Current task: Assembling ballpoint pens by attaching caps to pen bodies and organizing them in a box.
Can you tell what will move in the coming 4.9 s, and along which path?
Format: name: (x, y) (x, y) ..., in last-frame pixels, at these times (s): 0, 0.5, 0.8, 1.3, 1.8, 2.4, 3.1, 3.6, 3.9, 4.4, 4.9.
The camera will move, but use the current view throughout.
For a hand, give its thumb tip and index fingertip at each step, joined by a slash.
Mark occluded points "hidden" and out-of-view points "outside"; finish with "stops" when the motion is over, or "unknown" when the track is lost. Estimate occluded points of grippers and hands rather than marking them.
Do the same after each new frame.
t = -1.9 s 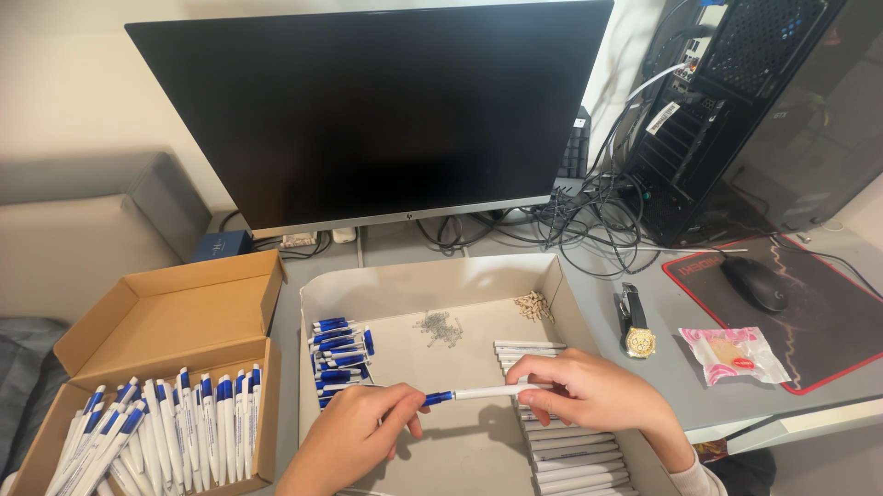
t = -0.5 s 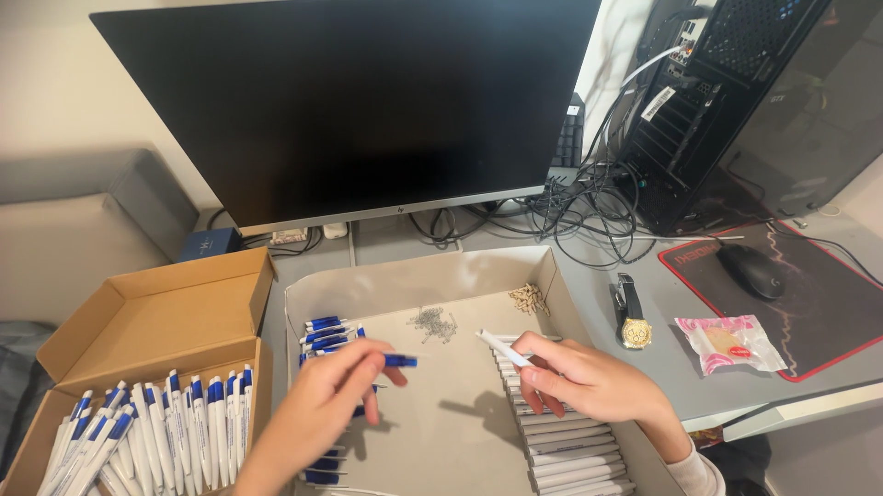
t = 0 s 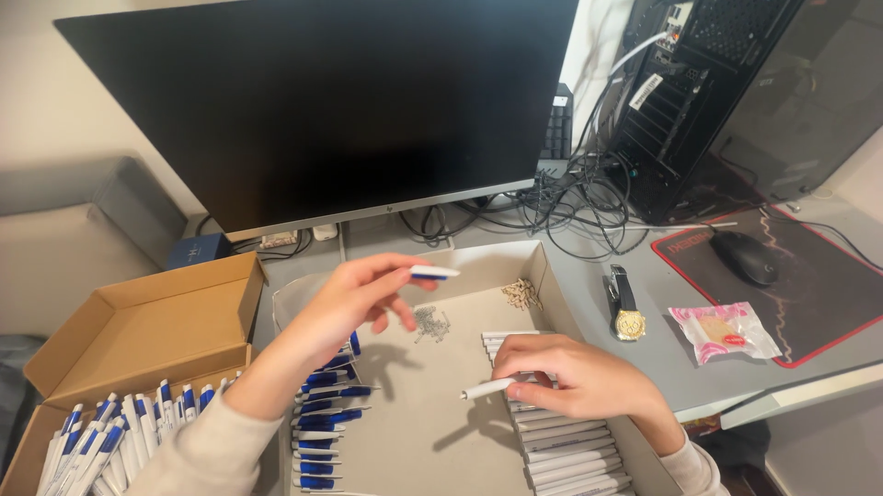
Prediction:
blue pen cap with white clip: (430, 273) (502, 257) (513, 261) (517, 267) (372, 314) hidden hidden hidden hidden hidden hidden
left hand: (411, 271)/(435, 267) (491, 256)/(498, 254) (501, 260)/(514, 265) (502, 262)/(512, 268) (343, 324)/(368, 316) (277, 332)/(297, 327) (286, 330)/(298, 329) (293, 334)/(298, 344) (359, 357)/(378, 343) (445, 401)/(420, 407) (455, 411)/(442, 414)

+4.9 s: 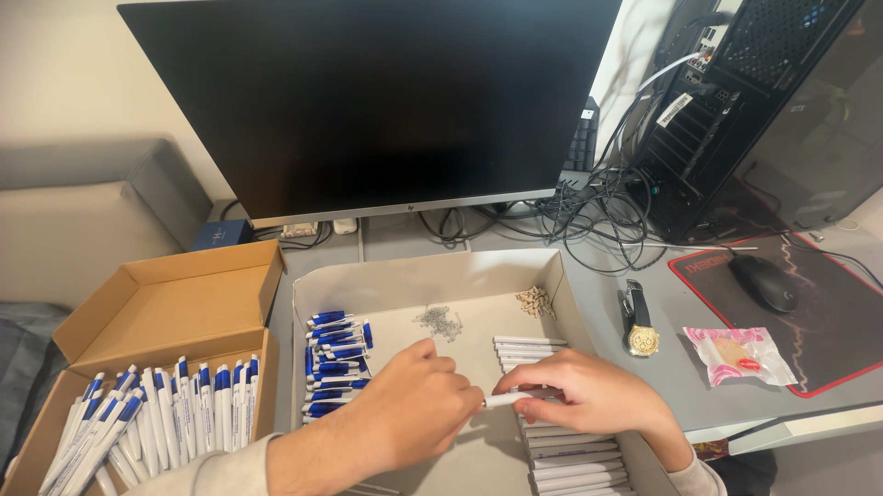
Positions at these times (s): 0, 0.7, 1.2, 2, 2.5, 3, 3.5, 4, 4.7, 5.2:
white pen barrel: (516, 398) (524, 399) (533, 397) stops
thin white ink refill: hidden hidden (488, 405) (472, 406) (465, 404) (449, 412) (368, 480) (334, 495) hidden hidden
left hand: (468, 411)/(454, 412) (490, 408)/(468, 414) (442, 418)/(429, 420) (412, 404)/(394, 417) (398, 404)/(377, 417) (380, 409)/(361, 421) (315, 448)/(298, 449) (291, 483)/(299, 478) (317, 488)/(327, 482) (353, 487)/(329, 477)
right hand: (516, 404)/(501, 400) (514, 408)/(503, 402) (516, 403)/(509, 410) (517, 399)/(520, 411) (517, 399)/(520, 410) (518, 397)/(524, 411) (514, 398)/(518, 409) (513, 399)/(515, 409) (512, 398)/(508, 407) (513, 401)/(506, 408)

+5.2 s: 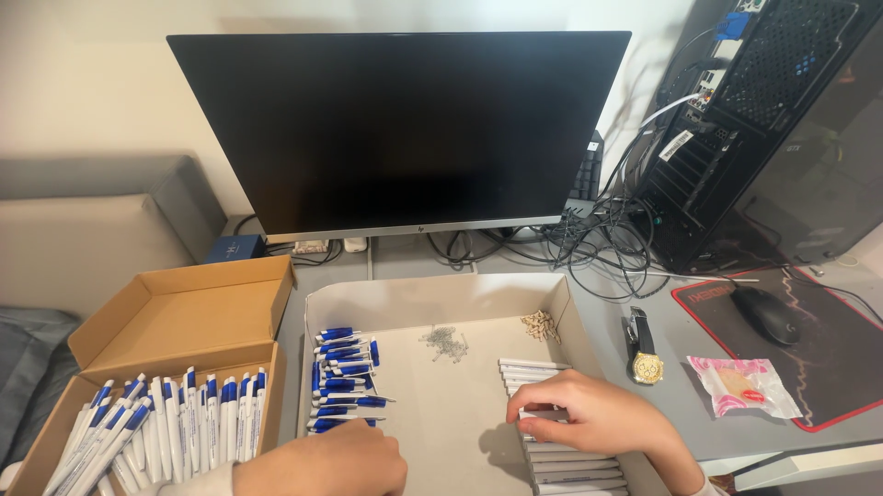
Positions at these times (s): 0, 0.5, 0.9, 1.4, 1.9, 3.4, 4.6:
white pen barrel: (541, 415) (540, 412) (530, 410) (498, 409) (504, 403) hidden hidden
left hand: outside/(337, 495) outside (449, 462)/(462, 442) (482, 412)/(497, 402) (480, 416)/(484, 414) (439, 325)/(423, 330) (183, 405)/(156, 409)
right hand: (521, 423)/(514, 429) (522, 420)/(510, 422) (516, 421)/(493, 408) (501, 411)/(503, 409) (514, 402)/(504, 401) (547, 460)/(576, 463) (555, 464)/(568, 464)

